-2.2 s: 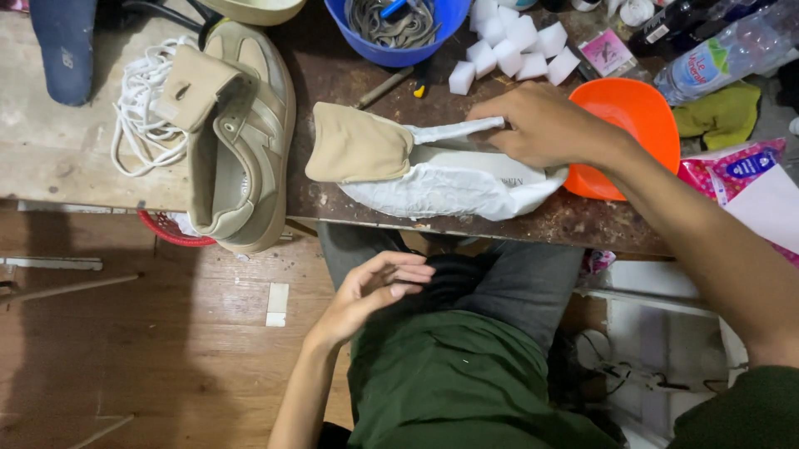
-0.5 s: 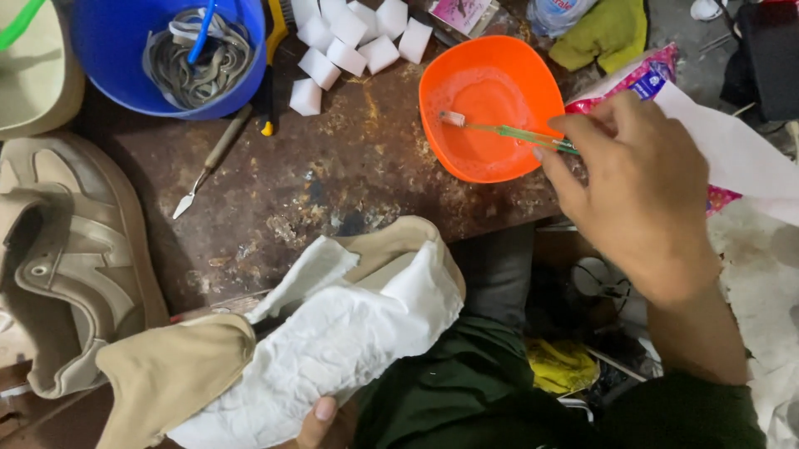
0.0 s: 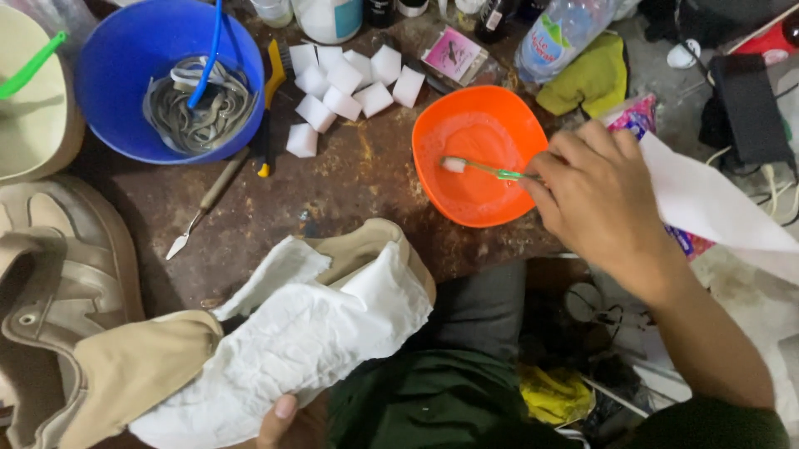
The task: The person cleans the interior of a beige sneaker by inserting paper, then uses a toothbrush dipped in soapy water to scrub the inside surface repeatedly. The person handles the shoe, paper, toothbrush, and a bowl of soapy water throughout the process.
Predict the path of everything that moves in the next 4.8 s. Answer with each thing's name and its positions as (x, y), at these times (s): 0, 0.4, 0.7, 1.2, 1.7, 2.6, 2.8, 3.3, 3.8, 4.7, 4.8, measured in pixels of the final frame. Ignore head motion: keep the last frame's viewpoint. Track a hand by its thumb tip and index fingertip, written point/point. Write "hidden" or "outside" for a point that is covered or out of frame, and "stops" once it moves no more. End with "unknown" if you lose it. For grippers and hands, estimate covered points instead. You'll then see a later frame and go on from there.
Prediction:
beige sneaker wrapped in white tissue: hidden hidden (285, 285) (302, 259) (300, 253) stops
green toothbrush with white bristles: (512, 176) (517, 163) (530, 161) (552, 212) (441, 266) (436, 285) (445, 285) (436, 282) (426, 291) (409, 301) (404, 297)
right hand: (521, 179)/(537, 170) (536, 170)/(524, 164) (555, 167)/(542, 157) (576, 223)/(582, 214) (458, 285)/(457, 267) (444, 290)/(447, 288) (448, 293)/(451, 289) (443, 296)/(445, 290) (439, 299)/(439, 293) (422, 303)/(421, 300) (417, 300)/(415, 295)

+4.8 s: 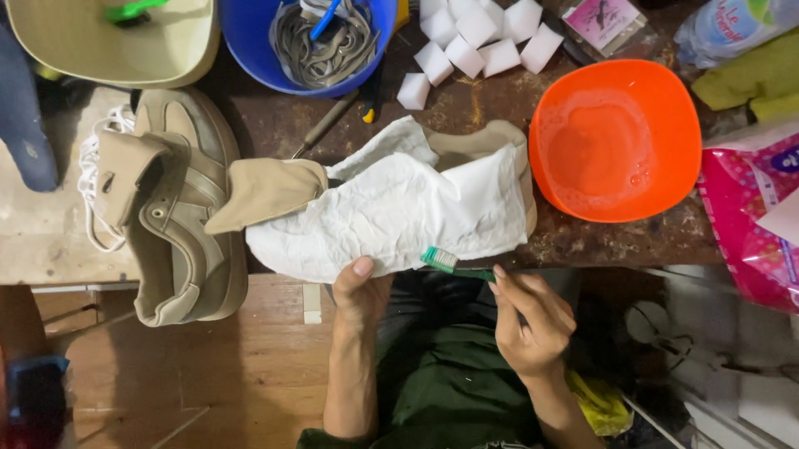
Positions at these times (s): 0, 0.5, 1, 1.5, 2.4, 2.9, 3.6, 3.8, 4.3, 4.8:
beige sneaker wrapped in white tissue: (392, 205) (389, 202) (385, 198) (367, 208) (369, 195) (369, 197) (381, 185) stops
green toothbrush with white bristles: (487, 274) (479, 267) (488, 266) (612, 250) (706, 189) (696, 197) (519, 247) (504, 239) (474, 256) (510, 262)
left hand: (369, 259)/(358, 193) (366, 258)/(355, 188) (366, 256)/(351, 191) (354, 258)/(335, 190) (366, 244)/(336, 168) (367, 244)/(331, 168) (371, 242)/(349, 178) (370, 240)/(349, 180) (366, 247)/(349, 184) (356, 244)/(338, 180)
right hand: (499, 280)/(500, 276) (496, 274)/(493, 270) (500, 275)/(501, 269) (618, 262)/(631, 246) (712, 203)/(718, 192) (704, 213)/(710, 201) (536, 257)/(537, 249) (515, 252)/(516, 245) (485, 261)/(488, 255) (515, 265)/(518, 260)

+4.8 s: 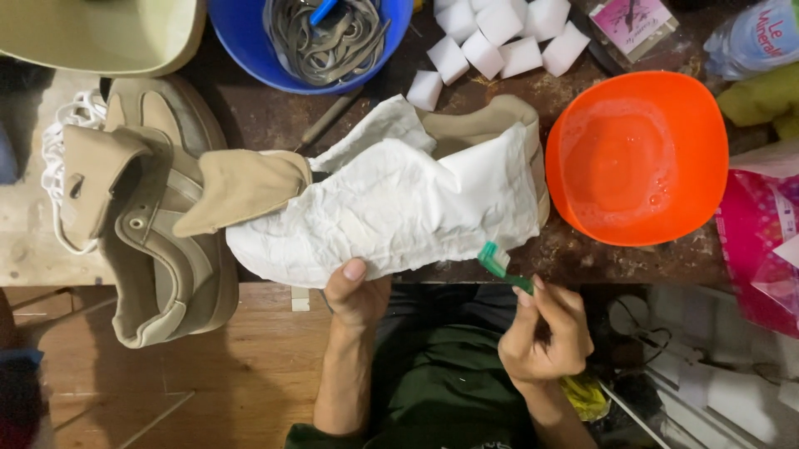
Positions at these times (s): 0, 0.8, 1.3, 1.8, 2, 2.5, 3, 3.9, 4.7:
beige sneaker wrapped in white tissue: (387, 198) (389, 200) (390, 197) (392, 201) (392, 206) (382, 205) (388, 208) (378, 217) (375, 220)
green toothbrush with white bristles: (523, 284) (504, 271) (480, 291) (515, 285) (545, 309) (560, 287) (561, 305) (612, 330) (716, 196)
left hand: (361, 263)/(339, 187) (349, 261)/(347, 177) (353, 262)/(355, 178) (349, 265)/(359, 186) (344, 265)/(353, 180) (338, 267)/(341, 179) (342, 264)/(349, 179) (338, 274)/(347, 180) (359, 275)/(357, 201)
right hand: (528, 289)/(531, 282) (521, 268)/(514, 262) (491, 280)/(487, 272) (528, 297)/(529, 284) (562, 311)/(558, 302) (566, 294)/(570, 290) (586, 307)/(573, 300) (656, 313)/(643, 329) (728, 214)/(734, 195)

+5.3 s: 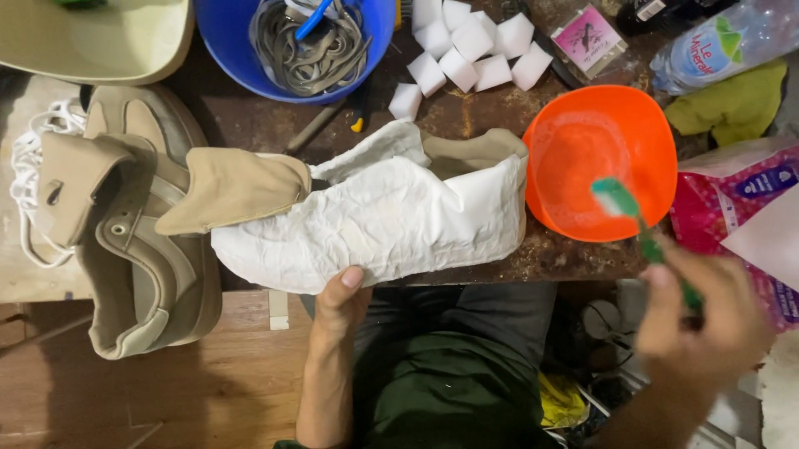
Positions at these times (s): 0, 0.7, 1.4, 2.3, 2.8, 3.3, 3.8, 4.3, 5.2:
beige sneaker wrapped in white tissue: (372, 215) (382, 218) (385, 230) (383, 228) (384, 226) (380, 222) (364, 229) (376, 262) (377, 251)
green toothbrush with white bristles: (650, 247) (529, 271) (534, 290) (522, 293) (526, 289) (506, 292) (583, 272) (518, 175) (528, 154)
left hand: (360, 271)/(345, 200) (364, 281)/(339, 209) (366, 300)/(349, 229) (370, 296)/(347, 233) (358, 290)/(347, 209) (360, 287)/(334, 209) (359, 296)/(332, 218) (376, 316)/(353, 313) (414, 408)/(408, 353)
right hand: (661, 262)/(661, 245) (541, 281)/(545, 268) (550, 285)/(546, 286) (532, 294)/(532, 290) (545, 294)/(541, 293) (522, 291)/(521, 289) (574, 287)/(586, 258) (508, 231)/(514, 143) (525, 206)/(508, 182)

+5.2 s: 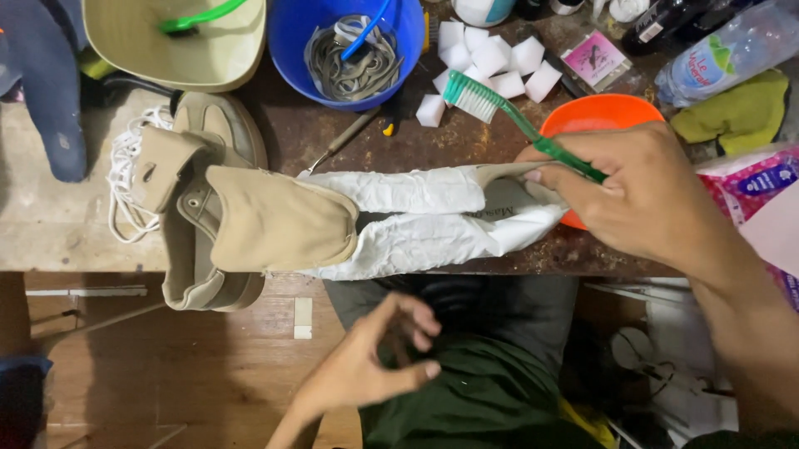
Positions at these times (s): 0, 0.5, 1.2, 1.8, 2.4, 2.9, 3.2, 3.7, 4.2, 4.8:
beige sneaker wrapped in white tissue: (406, 222) (412, 213) (419, 204) (408, 207) (399, 205) (402, 204) stops
green toothbrush with white bristles: (537, 138) (507, 148) (506, 149) (429, 195) (413, 207) (410, 215) stops
left hand: (432, 364)/(429, 318) (411, 238)/(385, 220) (407, 234)/(395, 199) (357, 230)/(387, 214) (363, 234)/(375, 213) (370, 229)/(365, 217) (372, 225)/(373, 202) (376, 240)/(363, 226) (381, 247)/(378, 220) (393, 256)/(380, 224)
right hand: (533, 182)/(520, 165) (515, 181)/(500, 169) (510, 177)/(516, 167) (430, 230)/(449, 200) (423, 228)/(430, 210) (426, 231)/(434, 220) (425, 232)/(433, 224) (426, 234)/(432, 226) (429, 238)/(437, 230) (426, 239)/(439, 226)

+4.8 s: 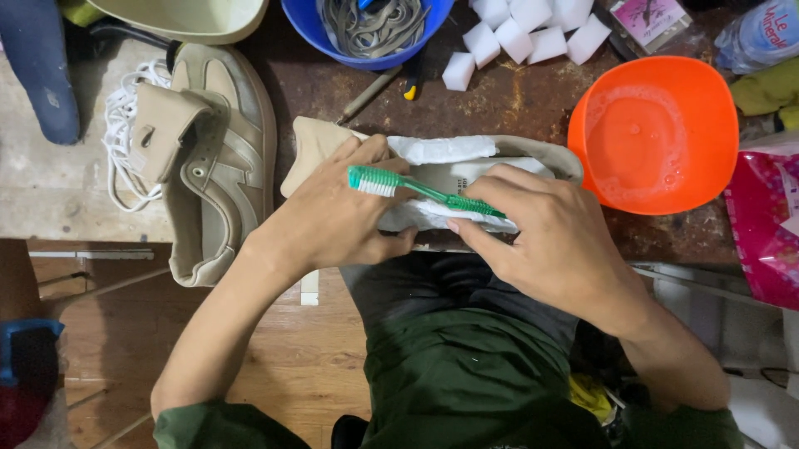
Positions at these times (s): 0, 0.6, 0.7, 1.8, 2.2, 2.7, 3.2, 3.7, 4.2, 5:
beige sneaker wrapped in white tissue: (431, 181) (437, 175) (438, 175) (449, 169) (444, 168) (439, 168) (443, 166) (447, 163) (447, 164) (440, 164)
green toothbrush with white bristles: (437, 195) (669, 171) (710, 171) (684, 172) (723, 164) (755, 222) (616, 186) (626, 174) (602, 184) (582, 172)
left hand: (414, 237)/(400, 202) (431, 229)/(408, 193) (433, 228)/(414, 184) (488, 229)/(468, 189) (483, 228)/(470, 194) (482, 229)/(469, 197) (492, 245)/(486, 198) (499, 218)/(480, 201) (501, 213)/(482, 201) (495, 227)/(484, 211)
right hand: (454, 221)/(469, 207) (631, 214)/(668, 166) (666, 212)/(720, 167) (708, 198)/(704, 170) (751, 176)/(751, 162) (791, 236)/(785, 226) (618, 194)/(631, 170) (636, 188)/(639, 155) (599, 197)/(609, 172) (584, 181)/(590, 165)

